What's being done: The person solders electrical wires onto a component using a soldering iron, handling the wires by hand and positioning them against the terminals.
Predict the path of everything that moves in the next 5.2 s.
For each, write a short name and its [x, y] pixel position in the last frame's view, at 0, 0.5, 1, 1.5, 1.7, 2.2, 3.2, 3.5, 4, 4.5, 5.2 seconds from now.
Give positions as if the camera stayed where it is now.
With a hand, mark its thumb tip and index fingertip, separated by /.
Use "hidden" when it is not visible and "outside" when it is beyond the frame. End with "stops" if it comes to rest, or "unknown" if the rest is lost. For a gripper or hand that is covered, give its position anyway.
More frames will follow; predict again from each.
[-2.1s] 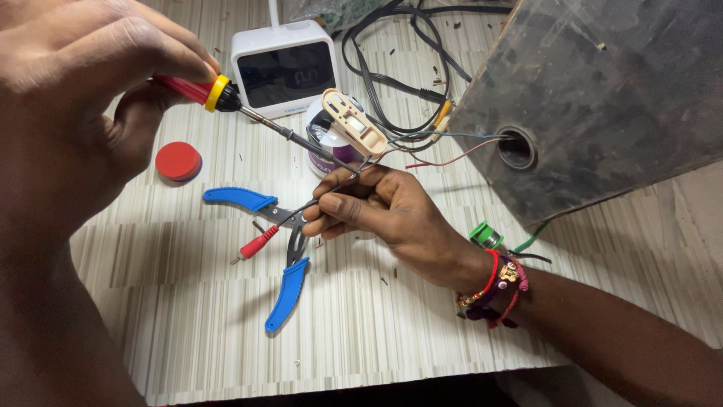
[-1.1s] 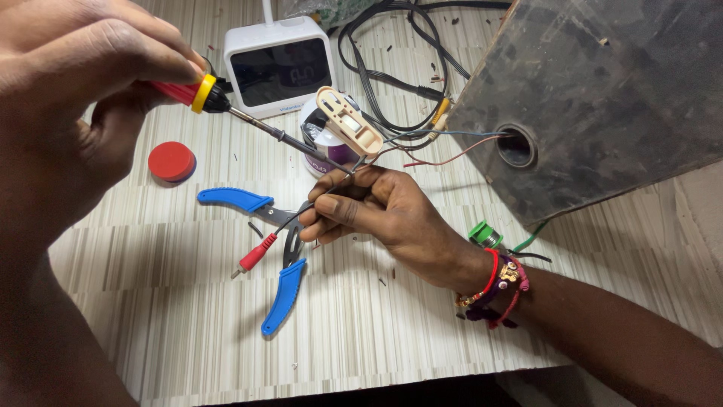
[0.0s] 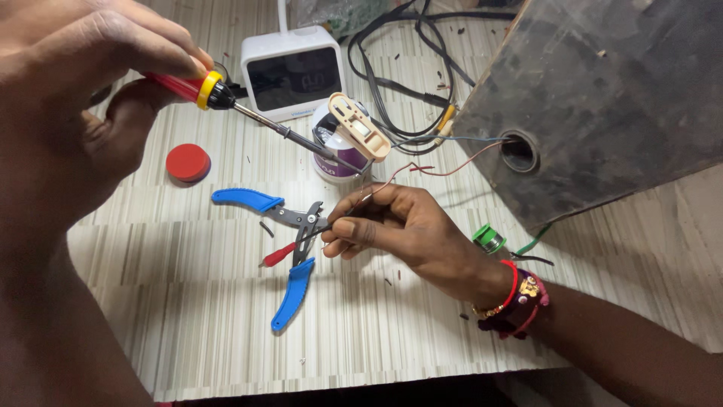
red and yellow soldering iron: [217, 92] [213, 87] [196, 55] [51, 29] outside outside [206, 103] [170, 109] [171, 102] [164, 90] [160, 94]
cable with red RCA plug: [279, 254] [289, 245] [289, 245] [289, 245] [301, 235] [289, 258] [277, 184] [289, 172] [286, 144] [293, 131] [304, 151]
left hand: [177, 68]/[190, 74] [183, 76]/[176, 76] [146, 56]/[148, 50] [62, 40]/[43, 8] outside outside [180, 103]/[184, 75] [150, 98]/[154, 78] [168, 102]/[151, 67] [160, 98]/[141, 65] [157, 103]/[136, 64]
right hand: [348, 225]/[334, 218] [368, 247]/[348, 217] [382, 248]/[364, 232] [362, 230]/[341, 223] [357, 227]/[343, 216] [356, 241]/[352, 234] [332, 165]/[331, 151] [339, 156]/[332, 135] [343, 127]/[341, 120] [347, 119]/[349, 106] [369, 144]/[369, 135]

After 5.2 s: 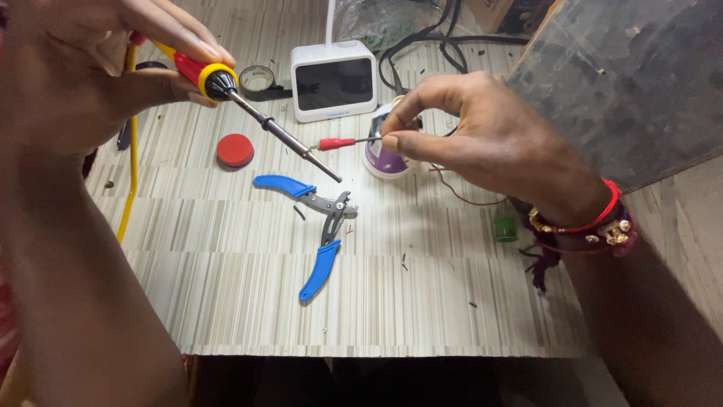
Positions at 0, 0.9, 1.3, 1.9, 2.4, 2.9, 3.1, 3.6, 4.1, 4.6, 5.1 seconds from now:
red and yellow soldering iron: [219, 84] [221, 49] [279, 70] [277, 65] [283, 64] [297, 63] [307, 65] [317, 83] [405, 80] [377, 90] [378, 101]
cable with red RCA plug: [336, 144] [379, 297] [369, 282] [349, 269] [324, 250] [322, 214] [313, 206] [342, 193] [336, 205] [334, 205] [328, 209]
purple and white jar with beige clip attached: [387, 153] [387, 153] [387, 153] [387, 153] [387, 153] [387, 153] [387, 153] [387, 153] [431, 106] [419, 114] [419, 123]
left hand: [215, 91]/[204, 56] [219, 72]/[203, 15] [255, 69]/[262, 34] [256, 73]/[252, 38] [276, 64]/[263, 45] [280, 56]/[271, 48] [294, 60]/[281, 46] [306, 85]/[311, 54] [398, 103]/[396, 62] [405, 119]/[370, 78] [412, 128]/[375, 86]
right hand: [395, 142]/[395, 135] [427, 282]/[404, 265] [402, 259]/[394, 246] [384, 232]/[385, 223] [365, 218]/[368, 225] [373, 198]/[372, 203] [367, 200]/[363, 201] [388, 191]/[385, 195] stops

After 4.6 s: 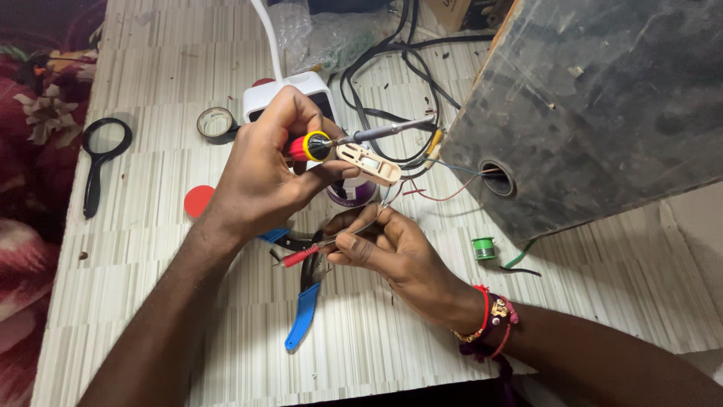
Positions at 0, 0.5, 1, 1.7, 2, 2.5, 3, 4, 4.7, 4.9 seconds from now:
red and yellow soldering iron: [319, 146] [321, 157] [316, 161] [314, 162] [311, 161] [256, 175] [267, 176] stops
left hand: [351, 167]/[310, 136] [359, 175]/[315, 144] [353, 177]/[312, 147] [351, 179]/[310, 148] [346, 175]/[298, 141] [239, 192]/[239, 158] [245, 191]/[253, 160] [254, 197]/[251, 164] stops

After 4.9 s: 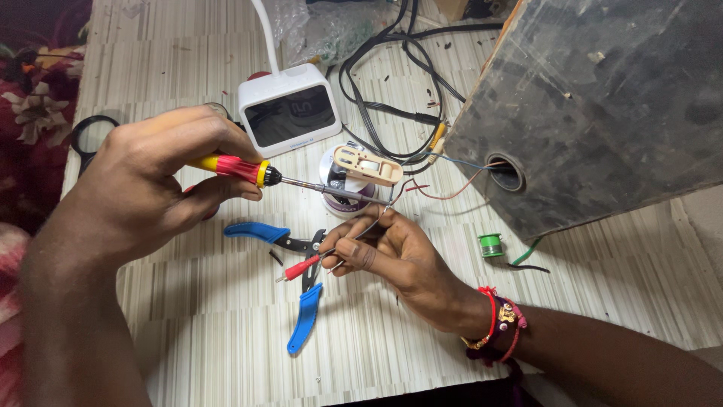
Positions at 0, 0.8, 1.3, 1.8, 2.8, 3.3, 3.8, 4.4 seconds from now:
left hand: [254, 195]/[251, 163] [244, 198]/[246, 163] [247, 202]/[248, 166] [248, 197]/[246, 163] [234, 195]/[242, 160] [235, 200]/[246, 160] stops

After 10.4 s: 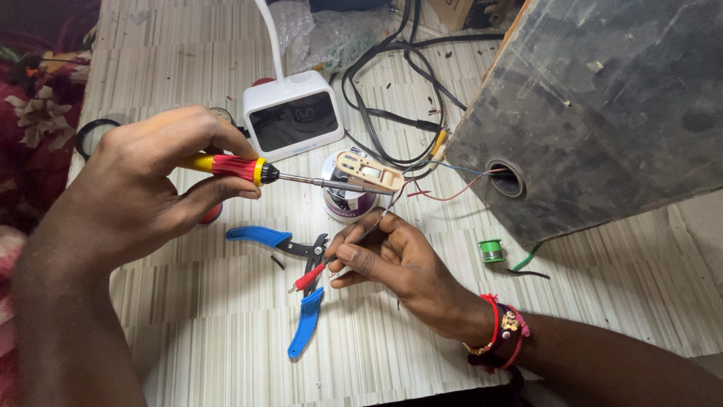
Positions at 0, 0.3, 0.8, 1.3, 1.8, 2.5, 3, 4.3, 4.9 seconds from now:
red and yellow soldering iron: [267, 172] [268, 172] [263, 174] [261, 172] [262, 172] [257, 168] [191, 178] [170, 159] [183, 163]
left hand: [250, 195]/[247, 160] [249, 194]/[244, 160] [245, 193]/[246, 158] [241, 194]/[242, 159] [244, 193]/[243, 159] [241, 188]/[238, 147] [181, 201]/[175, 167] [179, 176]/[150, 167] [180, 175]/[142, 164]

